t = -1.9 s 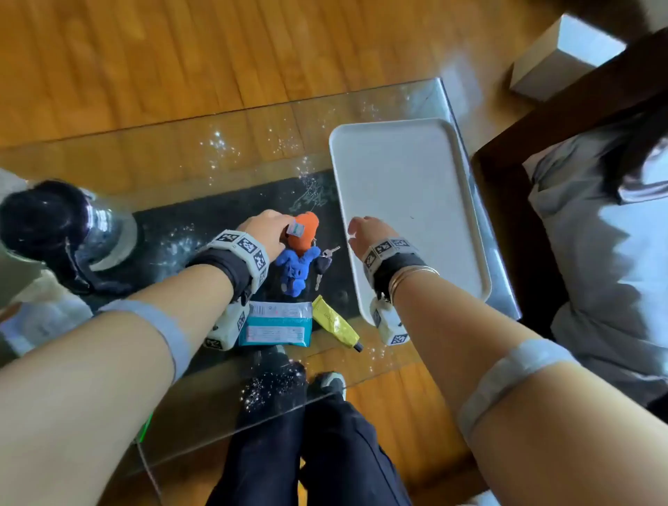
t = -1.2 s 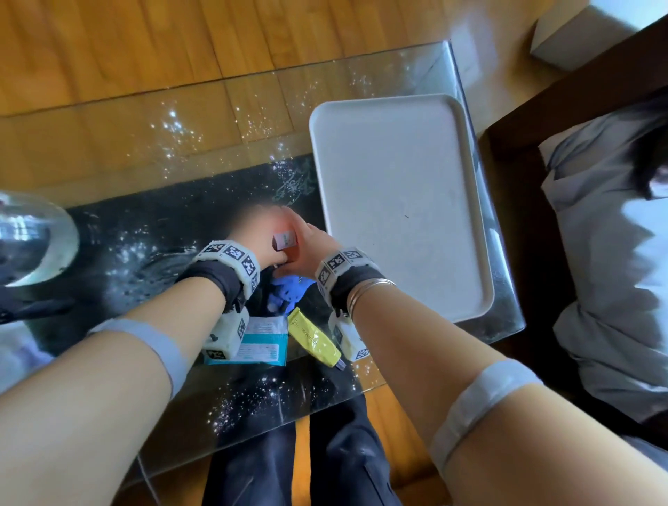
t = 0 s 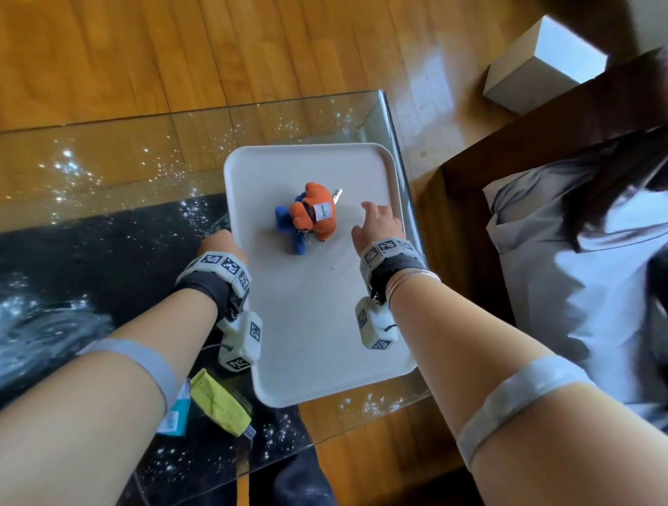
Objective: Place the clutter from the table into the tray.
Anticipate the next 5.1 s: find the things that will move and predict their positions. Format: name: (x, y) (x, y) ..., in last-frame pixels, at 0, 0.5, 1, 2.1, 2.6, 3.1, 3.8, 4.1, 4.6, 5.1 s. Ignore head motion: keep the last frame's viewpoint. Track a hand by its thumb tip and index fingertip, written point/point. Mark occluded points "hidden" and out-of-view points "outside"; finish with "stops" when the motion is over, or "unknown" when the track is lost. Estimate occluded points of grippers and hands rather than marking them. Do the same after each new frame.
white plastic tray: (317, 271) (276, 273) (220, 254) (231, 252) stops
teal and white packet: (175, 410) (175, 410) (175, 410) (164, 405) (145, 375) (181, 265) (211, 271) stops
yellow tube: (220, 404) (220, 404) (220, 404) (204, 385) (170, 374) (207, 285) (216, 305) stops
left hand: (236, 252)/(233, 259) (188, 277)/(197, 264) (154, 302)/(151, 288) (124, 403)/(130, 393) (115, 362)/(124, 361) outside outside outside outside outside
right hand: (360, 224)/(365, 201) (327, 226)/(321, 201) (263, 274)/(255, 272) (185, 395)/(200, 382) (133, 373)/(152, 348) (192, 280)/(204, 259) outside outside outside outside

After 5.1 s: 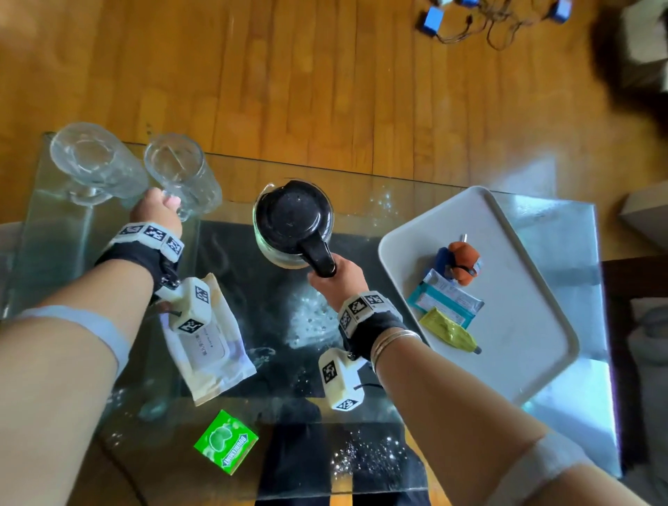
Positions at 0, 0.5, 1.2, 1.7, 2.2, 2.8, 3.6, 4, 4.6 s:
white plastic tray: (480, 295) (480, 295) (480, 295) (480, 295) (480, 295) (499, 302) (500, 303) (527, 307) (551, 312)
glass pitcher with black lid: (293, 223) (379, 216) (587, 315) (573, 322) (559, 324) (572, 293) stops
clear glass mug: (183, 174) (302, 194) (524, 255) (545, 270) (520, 280) (526, 279) stops
left hand: (169, 199)/(162, 206) (289, 215)/(283, 218) (527, 271)/(512, 263) (546, 281)/(532, 282) (519, 291)/(510, 292) (438, 242)/(435, 223) (391, 249)/(392, 251) (402, 278)/(405, 280) (414, 284)/(408, 279)
right hand: (314, 274)/(312, 276) (402, 275)/(403, 277) (587, 365)/(594, 368) (585, 376)/(580, 371) (566, 373)/(565, 372) (562, 390)/(562, 378) (558, 372)/(558, 365) (585, 350)/(576, 344) (601, 364)/(590, 364)

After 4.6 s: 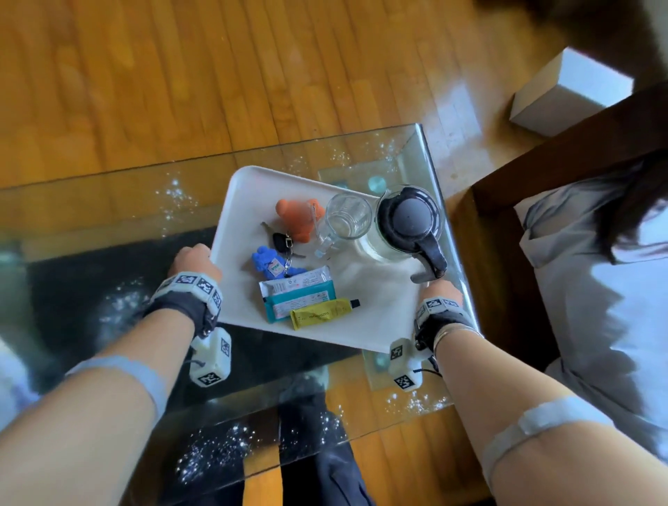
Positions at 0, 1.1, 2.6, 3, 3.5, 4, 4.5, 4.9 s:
clear glass mug: hidden outside outside outside outside outside (102, 243) (325, 267)
white wet wipes pack: hidden outside outside outside outside outside (22, 319) (197, 293)
green gum box: hidden (22, 497) outside outside outside outside (8, 319) (199, 291)
left hand: (203, 269)/(206, 265) outside outside outside outside outside outside (198, 295)/(175, 283)
right hand: (428, 289)/(428, 291) outside/(9, 365) outside outside outside outside (116, 271)/(109, 293) (336, 300)/(333, 311)

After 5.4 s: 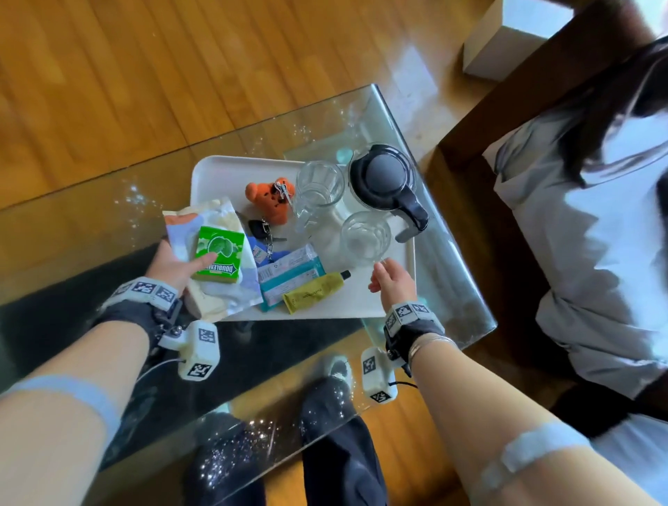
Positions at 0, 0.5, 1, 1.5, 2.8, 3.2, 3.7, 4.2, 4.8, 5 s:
white plastic tray: (303, 240) (303, 240) (295, 239) (296, 240) (273, 261) (172, 328) outside hidden hidden hidden
white wet wipes pack: (213, 259) (223, 240) outside stops
green gum box: (218, 254) (226, 229) outside stops
left hand: (222, 251)/(189, 245) (219, 226)/(197, 208) (186, 234)/(182, 223) (180, 236)/(188, 233) (125, 278)/(136, 262) outside unknown
right hand: (378, 266)/(376, 277) (385, 261)/(390, 252) (409, 260)/(411, 247) (411, 249)/(418, 242) (401, 239)/(413, 237) (335, 209)/(353, 195) outside unknown

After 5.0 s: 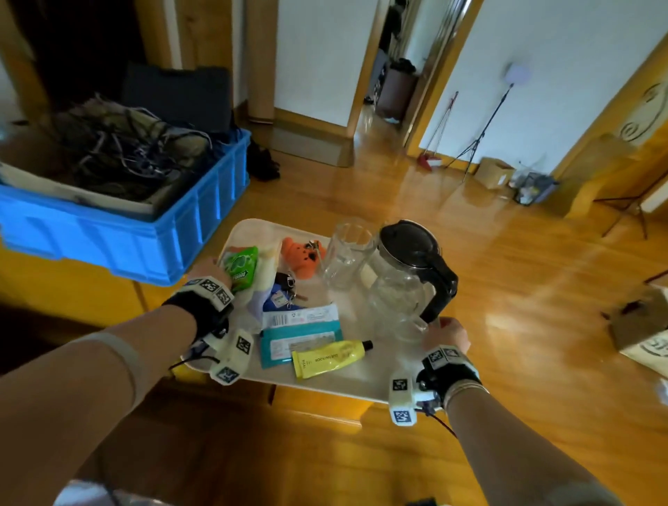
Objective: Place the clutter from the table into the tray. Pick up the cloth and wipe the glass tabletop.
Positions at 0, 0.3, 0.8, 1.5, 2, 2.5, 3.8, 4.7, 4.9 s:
white plastic tray: (316, 313) (309, 276) (312, 255) (309, 255) (314, 253) (314, 253) hidden hidden hidden
left hand: (220, 271)/(215, 268) (226, 240)/(223, 241) (242, 226)/(238, 230) (244, 227)/(240, 230) (244, 220)/(243, 225) (352, 279)/(353, 287) outside outside outside
right hand: (430, 314)/(430, 324) (407, 274)/(407, 284) (390, 248)/(392, 259) (394, 257)/(394, 261) (396, 264)/(397, 262) (437, 330)/(432, 325) outside outside outside

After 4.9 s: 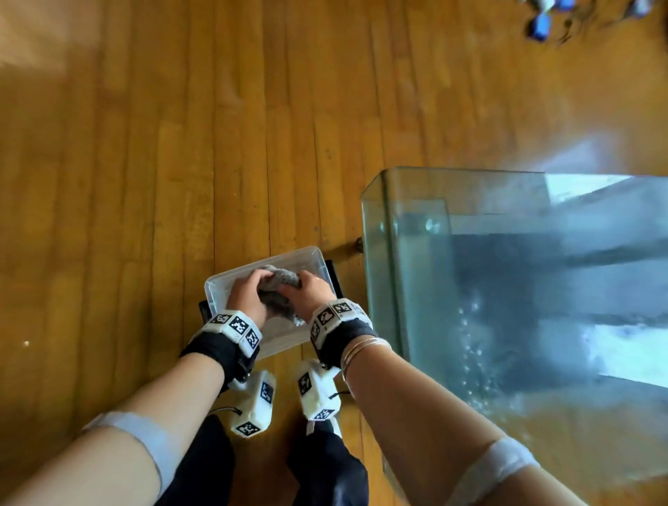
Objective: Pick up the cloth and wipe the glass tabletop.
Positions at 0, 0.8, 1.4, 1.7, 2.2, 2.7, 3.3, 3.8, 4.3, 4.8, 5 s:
gray cloth: (279, 290) (487, 302) (479, 241) (465, 233) (457, 211) (451, 209) (446, 324) (447, 358) (449, 387) (446, 414) (455, 455)
left hand: (282, 310)/(274, 278) (478, 286)/(441, 266) (451, 247)/(440, 241) (412, 237)/(413, 228) (399, 247)/(408, 243) (393, 261)/(404, 256) (398, 337)/(411, 333) (394, 380)/(403, 373) (392, 388)/(401, 385) (408, 429)/(424, 431) (424, 455)/(440, 455)
right hand: (280, 285)/(291, 281) (535, 274)/(538, 257) (502, 228)/(526, 187) (444, 238)/(451, 204) (442, 212)/(442, 186) (436, 209)/(437, 183) (430, 332)/(426, 301) (428, 371)/(427, 336) (427, 405)/(427, 364) (418, 442)/(422, 393) (430, 500)/(424, 445)

